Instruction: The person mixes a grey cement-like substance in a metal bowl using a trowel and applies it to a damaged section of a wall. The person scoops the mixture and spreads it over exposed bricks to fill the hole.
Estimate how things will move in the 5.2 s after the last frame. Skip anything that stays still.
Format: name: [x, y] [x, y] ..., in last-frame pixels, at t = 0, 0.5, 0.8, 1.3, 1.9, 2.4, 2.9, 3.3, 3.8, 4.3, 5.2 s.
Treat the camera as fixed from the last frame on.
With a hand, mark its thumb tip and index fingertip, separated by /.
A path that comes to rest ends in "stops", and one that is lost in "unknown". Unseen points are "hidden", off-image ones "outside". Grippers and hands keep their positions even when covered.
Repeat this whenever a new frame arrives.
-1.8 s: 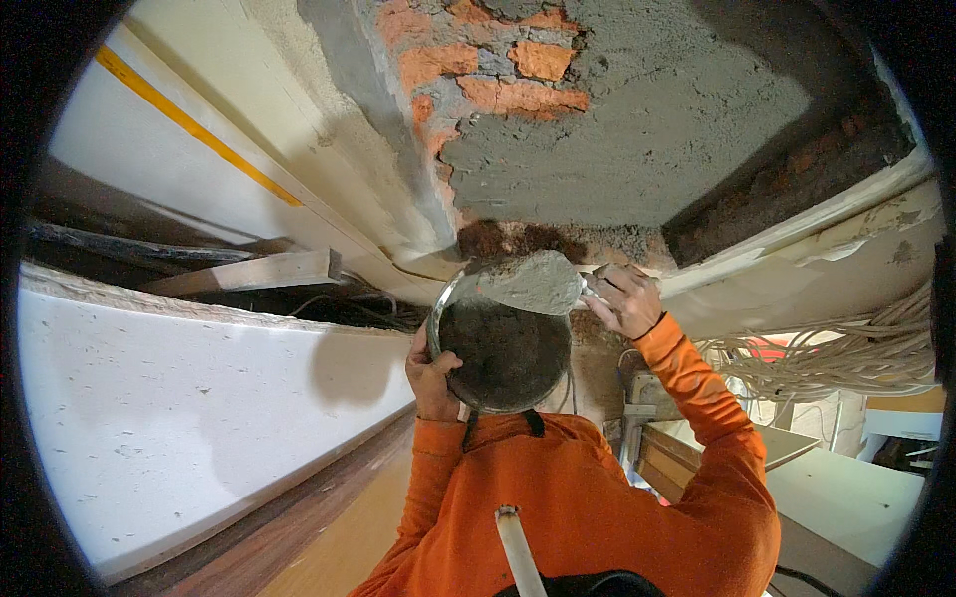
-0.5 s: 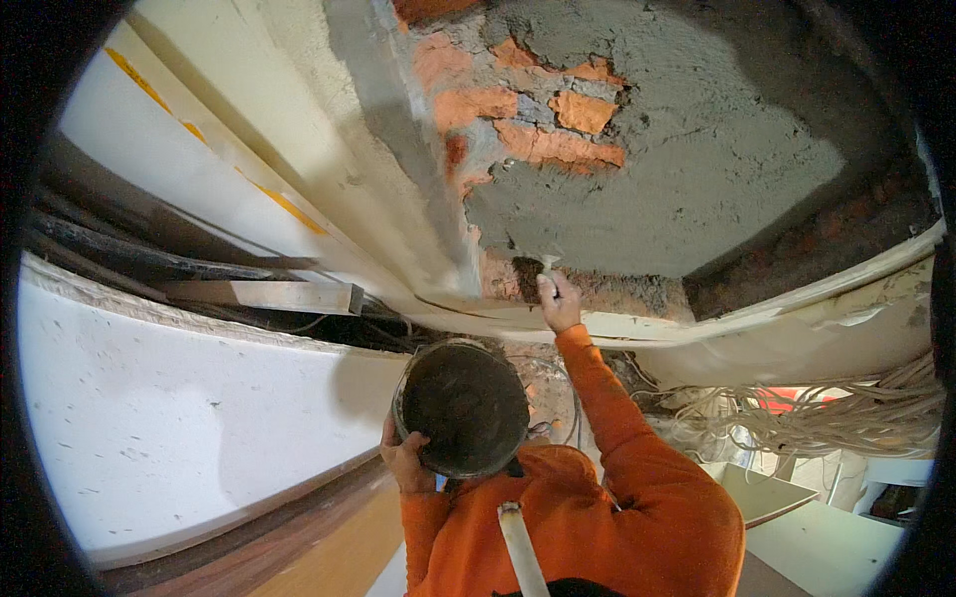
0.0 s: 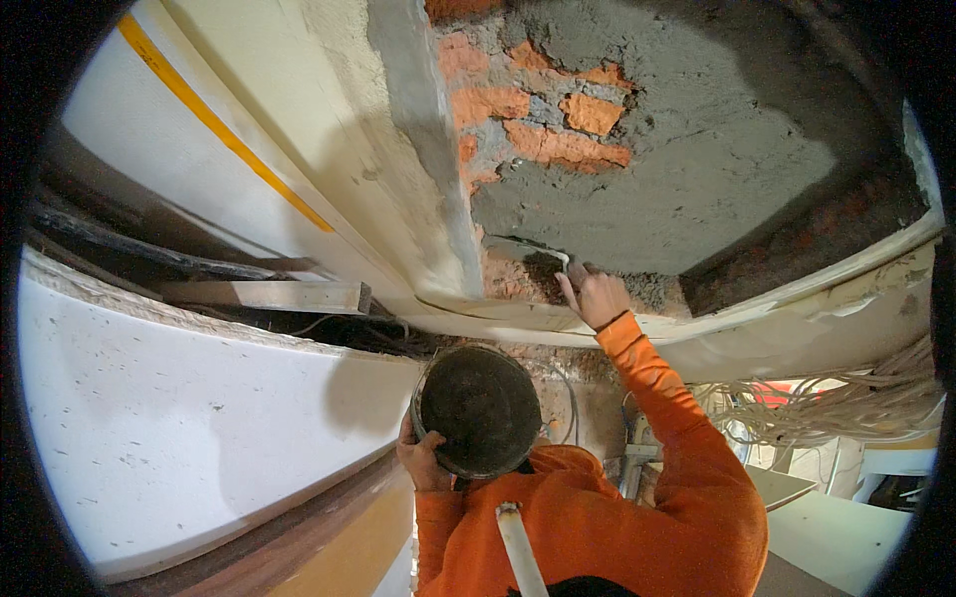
round metal bowl: [476, 412] [480, 409] [478, 402] [485, 394] [515, 386] [537, 409] [516, 415] [497, 399] [510, 390] [548, 394] [503, 399]
trowel with wooden handle: [550, 252] [571, 225] [598, 235] [591, 208] [549, 371] [531, 425] [580, 380] [588, 155] [696, 197] [544, 401] [594, 147]
left hand: [440, 437]/[424, 399] [445, 436]/[428, 396] [442, 428]/[427, 387] [445, 416]/[431, 377] [471, 404]/[465, 357] [490, 424]/[487, 374] [472, 435]/[463, 388] [459, 431]/[443, 385] [468, 408]/[457, 366] [503, 401]/[500, 349] [462, 427]/[448, 379]
right hand: [562, 278]/[579, 277] [573, 254]/[588, 256] [596, 268]/[605, 275] [590, 238]/[597, 236] [592, 383]/[574, 364] [562, 441]/[551, 430] [609, 401]/[596, 379] [607, 180]/[599, 200] [711, 228]/[705, 242] [583, 416]/[576, 402] [619, 190]/[614, 203]

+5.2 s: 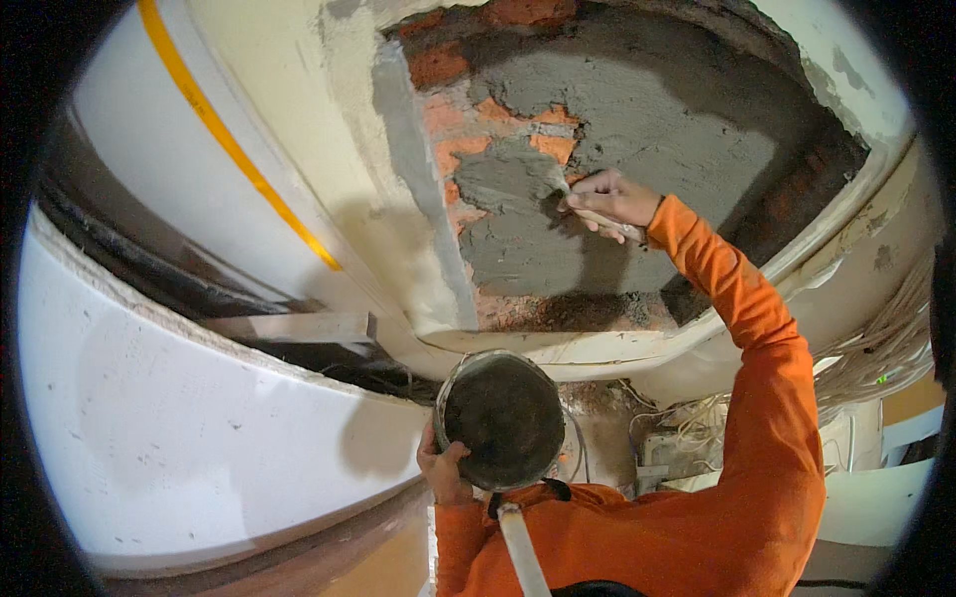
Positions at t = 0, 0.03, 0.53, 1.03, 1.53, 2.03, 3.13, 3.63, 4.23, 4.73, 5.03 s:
round metal bowl: [499, 421] [497, 427] [504, 394] [531, 397] [521, 413] [508, 404] [532, 385] [529, 395] [532, 363] [537, 374] [534, 389]
trowel with wooden handle: [550, 184] [545, 184] [645, 193] [534, 416] [554, 404] [531, 209] [541, 385] [542, 387] [623, 167] [627, 236] [571, 208]
left hand: [463, 449]/[446, 407] [462, 449]/[445, 407] [464, 418]/[449, 379] [493, 414]/[481, 367] [478, 440]/[464, 393] [474, 432]/[455, 391] [492, 412]/[481, 370] [491, 416]/[478, 375] [492, 392]/[478, 348] [497, 392]/[486, 351] [493, 405]/[479, 369]
right hand: [574, 216]/[574, 229] [569, 207]/[569, 221] [666, 228]/[662, 242] [571, 404]/[552, 395] [582, 422]/[578, 406] [556, 235]/[572, 246] [585, 395]/[584, 392] [567, 407]/[565, 392] [650, 187]/[661, 204] [657, 266]/[667, 255] [593, 237]/[608, 236]

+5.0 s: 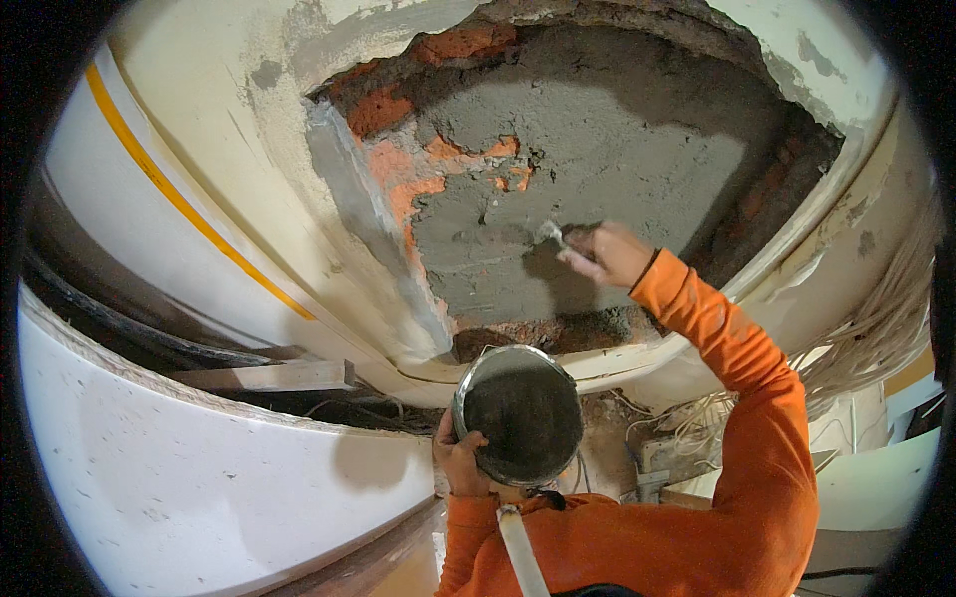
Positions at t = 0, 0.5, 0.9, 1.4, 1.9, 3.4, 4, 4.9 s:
round metal bowl: [518, 416] [509, 411] [509, 413] [531, 420] [533, 428] [502, 463] [519, 416] [566, 444]
trowel with wooden handle: [539, 234] [608, 166] [653, 216] [543, 409] [544, 429] [452, 195] [608, 201] [563, 448]
left hand: [479, 436]/[462, 401] [471, 433]/[457, 399] [470, 433]/[457, 396] [498, 436]/[488, 385] [491, 449]/[474, 404] [476, 504]/[441, 475] [482, 458]/[450, 419] [539, 482]/[507, 438]
right hand: [564, 262]/[580, 259] [624, 195]/[637, 213] [663, 248]/[664, 243] [584, 422]/[584, 417] [569, 445]/[566, 433] [456, 224]/[446, 242] [621, 234]/[614, 240] [586, 444]/[572, 435]

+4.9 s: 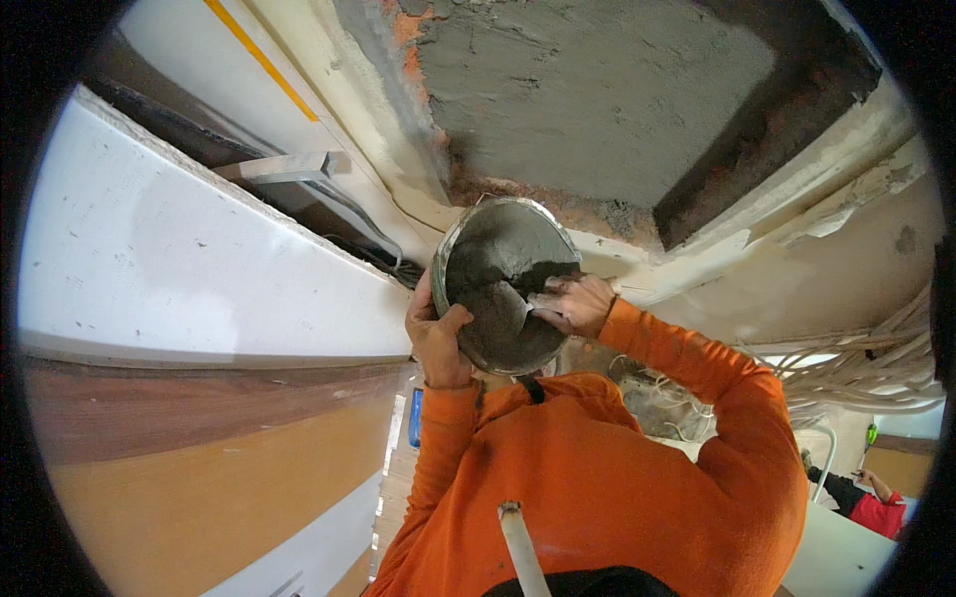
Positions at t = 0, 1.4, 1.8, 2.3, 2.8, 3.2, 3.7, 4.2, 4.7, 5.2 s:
round metal bowl: [506, 285] [489, 259] [495, 250] [511, 202] [508, 272] [490, 288] [471, 282] [477, 276] [518, 259] [495, 278]
trowel with wooden handle: [517, 307] outside outside [575, 122] [510, 294] [511, 252] outside [679, 55] [532, 296] [525, 267]
left hand: [464, 314]/[449, 258] [445, 290]/[426, 250] [446, 278]/[427, 238] [456, 226]/[440, 187] [472, 302]/[451, 254] [448, 321]/[428, 278] [435, 322]/[417, 282] [437, 305]/[423, 267] [478, 281]/[467, 237] [456, 316]/[433, 267]
right hand: [541, 313]/[531, 299] outside outside [604, 144]/[611, 138] [532, 307]/[531, 294] [540, 274]/[531, 258] outside [699, 84]/[686, 101] [564, 304]/[548, 286] [546, 290]/[542, 279]

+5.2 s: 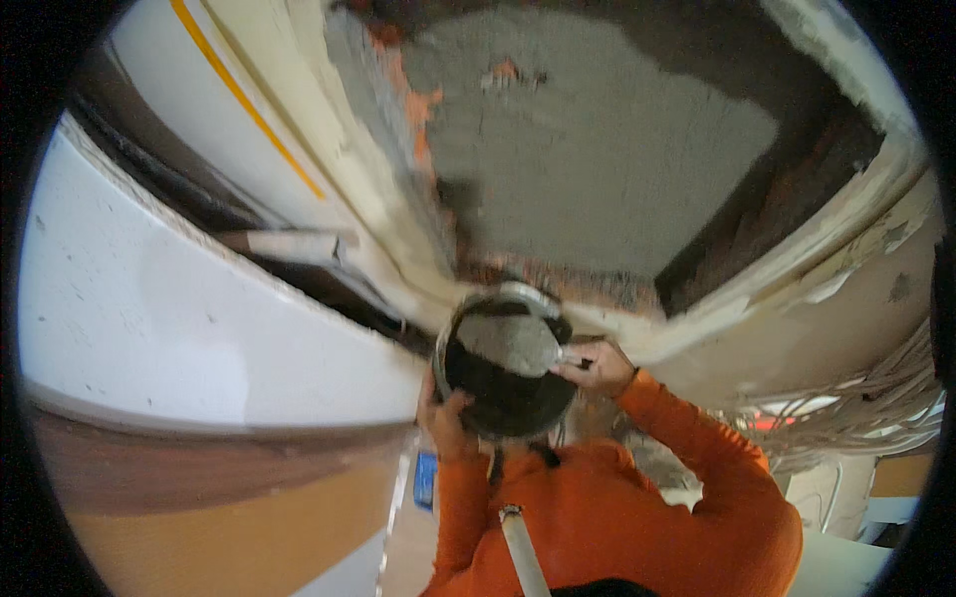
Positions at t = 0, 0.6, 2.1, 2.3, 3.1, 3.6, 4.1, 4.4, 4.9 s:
round metal bowl: [506, 361] [492, 355] [493, 368] [482, 363] [481, 353] [463, 398] stops
trowel with wooden handle: [535, 348] [648, 77] [545, 288] [527, 186] [560, 54] [509, 197] [500, 70] [517, 17] [563, 121]
left hand: [469, 401]/[444, 350] [456, 382]/[438, 341] [454, 402]/[435, 357] [448, 399]/[427, 358] [445, 390]/[426, 353] [434, 431]/[412, 397] [430, 437]/[405, 405] [428, 437]/[405, 405] [425, 425]/[407, 392]
right hand: [556, 370]/[551, 358] [673, 97]/[664, 117] [575, 308]/[569, 293] [550, 211]/[560, 212] [580, 72]/[596, 99] [515, 220]/[531, 225] [509, 89]/[533, 108] [530, 30]/[546, 56] [582, 155]/[595, 171]

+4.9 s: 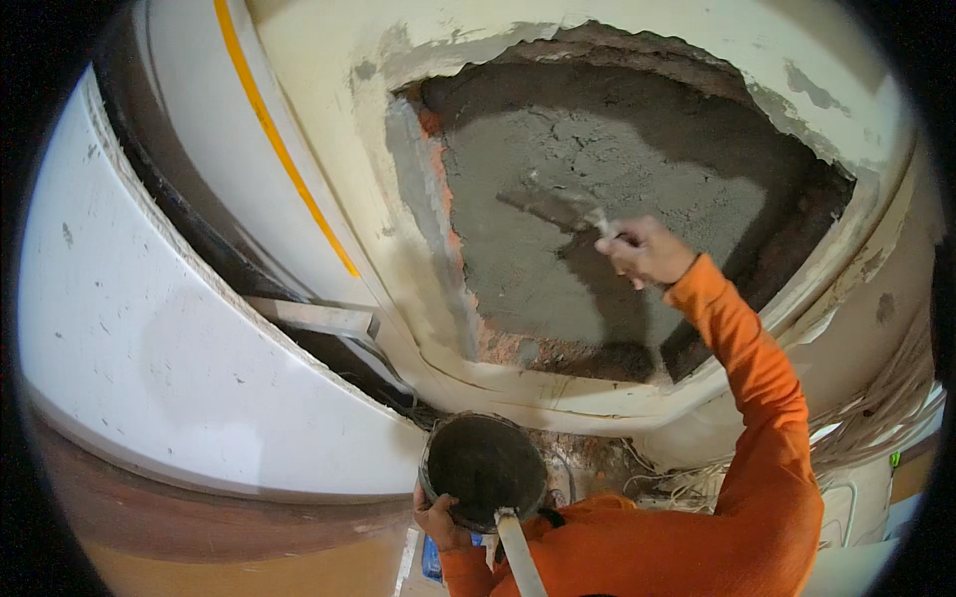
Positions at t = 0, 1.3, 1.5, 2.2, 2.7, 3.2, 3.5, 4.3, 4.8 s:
round metal bowl: [484, 473] [497, 457] [499, 459] [498, 453] [496, 472] [446, 470] [424, 461] [430, 466] [413, 453]
trowel with wooden handle: [583, 213] [593, 178] [610, 178] [583, 120] [582, 161] [478, 158] [484, 166] [550, 135] [625, 170]
left hand: [452, 497]/[433, 466] [461, 484]/[445, 450] [462, 487]/[446, 453] [461, 479]/[446, 444] [458, 499]/[440, 464] [405, 492]/[391, 457] [383, 476]/[375, 437] [382, 455]/[382, 421] [368, 457]/[369, 422]
right hand: [600, 245]/[610, 258] [601, 206]/[615, 227] [615, 204]/[627, 225] [587, 146]/[604, 183] [599, 186]/[568, 201] [489, 171]/[464, 196] [488, 181]/[472, 213] [552, 159]/[548, 182] [629, 189]/[596, 201]

